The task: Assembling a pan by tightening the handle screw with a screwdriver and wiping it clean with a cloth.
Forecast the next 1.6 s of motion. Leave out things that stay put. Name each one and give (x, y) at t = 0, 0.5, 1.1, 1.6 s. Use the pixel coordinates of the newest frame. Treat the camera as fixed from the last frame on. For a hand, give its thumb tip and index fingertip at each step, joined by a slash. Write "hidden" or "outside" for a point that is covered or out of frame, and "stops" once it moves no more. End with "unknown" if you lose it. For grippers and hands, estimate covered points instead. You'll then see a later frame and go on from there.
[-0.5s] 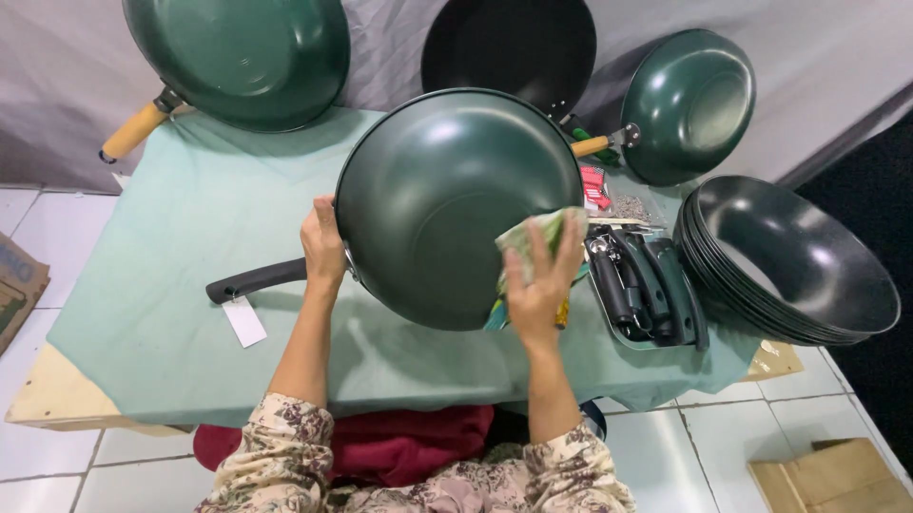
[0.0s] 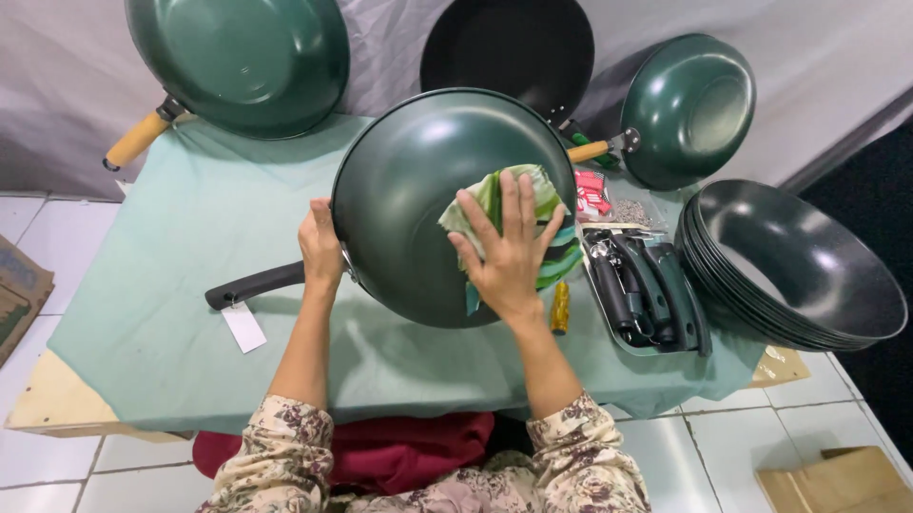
green striped cloth: (514, 232) (457, 169) (441, 196) (453, 245)
right hand: (454, 231)/(463, 194) (383, 156)/(379, 141) (367, 197)/(362, 179) (385, 263)/(371, 239)

